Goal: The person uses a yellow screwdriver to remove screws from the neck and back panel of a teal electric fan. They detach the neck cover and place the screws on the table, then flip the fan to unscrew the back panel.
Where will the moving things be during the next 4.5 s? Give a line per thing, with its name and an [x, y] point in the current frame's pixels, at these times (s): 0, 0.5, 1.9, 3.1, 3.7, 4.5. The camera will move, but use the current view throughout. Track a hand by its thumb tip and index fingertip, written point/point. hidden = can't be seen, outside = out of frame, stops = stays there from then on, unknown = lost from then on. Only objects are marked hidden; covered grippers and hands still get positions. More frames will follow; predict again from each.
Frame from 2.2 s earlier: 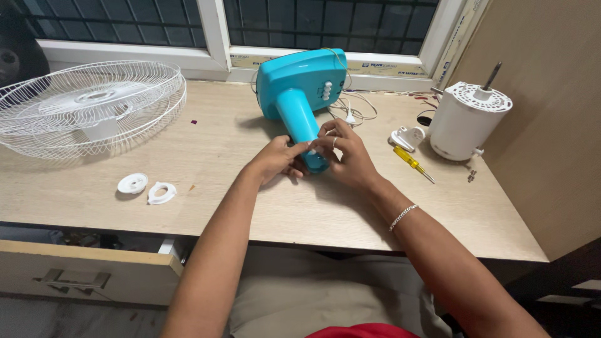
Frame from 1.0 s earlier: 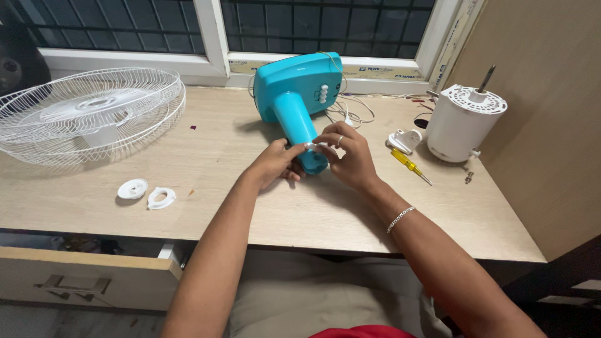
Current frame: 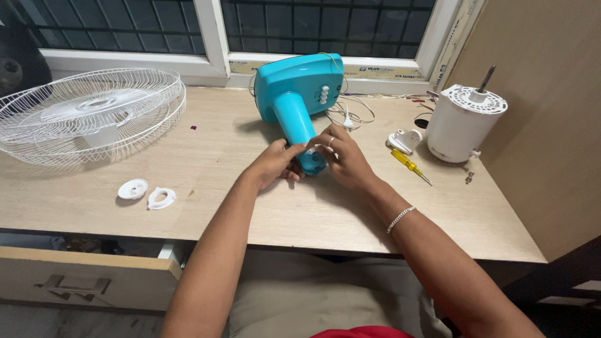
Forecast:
white wing-knob screw: [312, 149] [317, 153] [357, 129] hidden [382, 151] [382, 151]
right hand: [317, 150]/[308, 146] [310, 160]/[310, 151] [356, 124]/[356, 119] [374, 150]/[377, 142] [325, 140]/[324, 137] [327, 139]/[320, 138]

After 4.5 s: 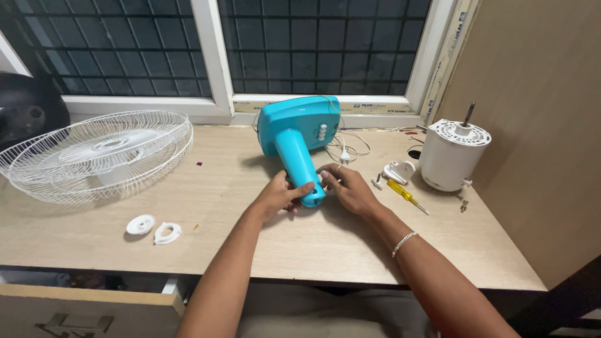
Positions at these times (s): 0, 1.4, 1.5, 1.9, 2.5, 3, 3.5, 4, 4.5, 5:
teal fan base with neck: [297, 140] [296, 136] [297, 135] [300, 137] [299, 142] [310, 148] [313, 149] [313, 151] [314, 169] [310, 167]
left hand: [312, 186]/[299, 179] [306, 180]/[300, 174] [300, 173]/[285, 164] [288, 164]/[265, 154] [267, 150]/[269, 168] [269, 154]/[279, 155] [269, 165]/[270, 159] [252, 176]/[243, 166] [275, 165]/[272, 149] [278, 161]/[278, 156]
right hand: [324, 174]/[318, 173] [333, 162]/[334, 153] [348, 152]/[346, 149] [362, 143]/[351, 146] [390, 139]/[357, 141] [365, 143]/[371, 137] [366, 141]/[367, 141] [368, 141]/[370, 141] [378, 142]/[364, 147] [373, 144]/[359, 156]

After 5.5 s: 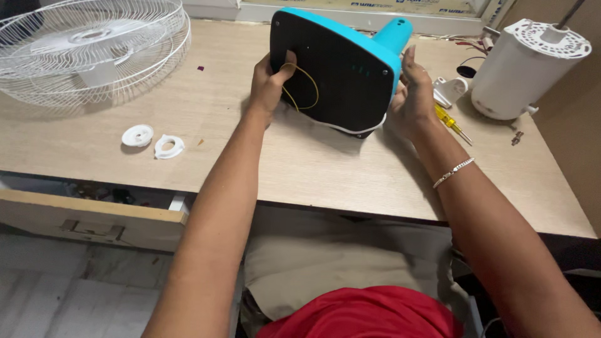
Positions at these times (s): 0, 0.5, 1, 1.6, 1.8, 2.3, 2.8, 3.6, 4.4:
teal fan base with neck: [333, 71] [336, 67] [334, 62] [417, 23] [433, 23] [353, 28] [352, 38] [344, 73] [341, 104]
left hand: [295, 63]/[296, 59] [299, 53]/[300, 64] [298, 49]/[295, 55] [324, 81]/[312, 52] [330, 80]/[328, 66] [348, 76]/[338, 63] [297, 47]/[291, 26] [303, 71]/[275, 38] [297, 111]/[266, 76]
right hand: [415, 50]/[389, 57] [418, 45]/[380, 49] [373, 76]/[381, 54] [432, 43]/[452, 33] [433, 46]/[438, 46] [373, 75]/[381, 56] [379, 69]/[435, 14] [363, 115]/[381, 84] [375, 144]/[397, 105]

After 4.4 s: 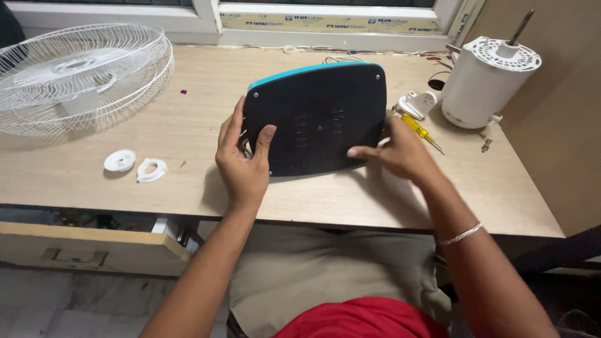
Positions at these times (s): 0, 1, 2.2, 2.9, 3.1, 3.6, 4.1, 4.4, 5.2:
teal fan base with neck: [317, 120] [336, 113] [334, 112] [334, 111] stops
yellow screwdriver: [419, 131] [440, 123] [355, 165] [355, 170] [343, 177] [340, 183] [333, 190] [333, 191] [331, 184]
left hand: [275, 128]/[246, 98] [312, 143]/[287, 122] [314, 155]/[292, 132] [310, 143]/[290, 136] [303, 142]/[292, 132] [307, 152]/[289, 133] stops
right hand: [353, 155]/[372, 118] [435, 142]/[443, 124] [352, 155]/[363, 149] [340, 165]/[352, 163] [329, 179]/[333, 164] [325, 183]/[328, 172] [325, 192]/[327, 179] [324, 192]/[326, 179] [327, 188]/[334, 184]

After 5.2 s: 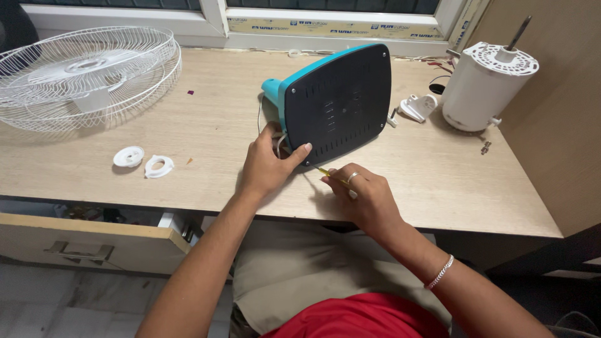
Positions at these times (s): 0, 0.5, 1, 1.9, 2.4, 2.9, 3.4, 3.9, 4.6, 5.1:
right hand: [326, 181]/[333, 177] [328, 186]/[327, 172] [331, 182]/[333, 177] [332, 179]/[333, 165] [328, 177]/[337, 170] [333, 184]/[329, 178] [329, 177]/[341, 164] [331, 178]/[340, 163] [337, 177]/[332, 165] [329, 179]/[336, 162]

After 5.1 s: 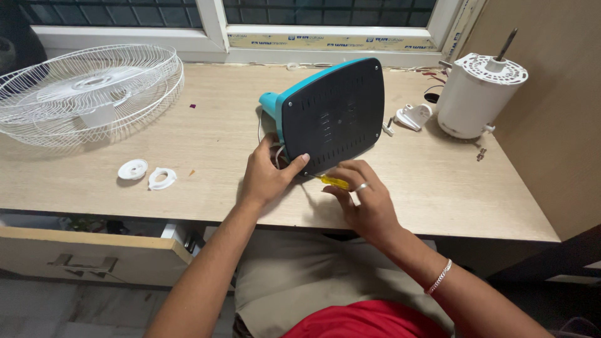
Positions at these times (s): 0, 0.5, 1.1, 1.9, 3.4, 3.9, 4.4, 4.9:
yellow screwdriver: [332, 182] [332, 175] [329, 176] [329, 177] [338, 169] [337, 171] stops
left hand: [306, 157]/[290, 140] [306, 158]/[290, 139] [305, 158]/[290, 141] [307, 157]/[290, 139] [311, 174]/[306, 148] [315, 174]/[315, 163] stops
right hand: [327, 190]/[333, 172] [332, 183]/[333, 150] [333, 188]/[331, 160] [337, 183]/[332, 162] [341, 177]/[341, 157] [336, 179]/[340, 158] [334, 184]/[338, 162] [338, 183]/[334, 160]

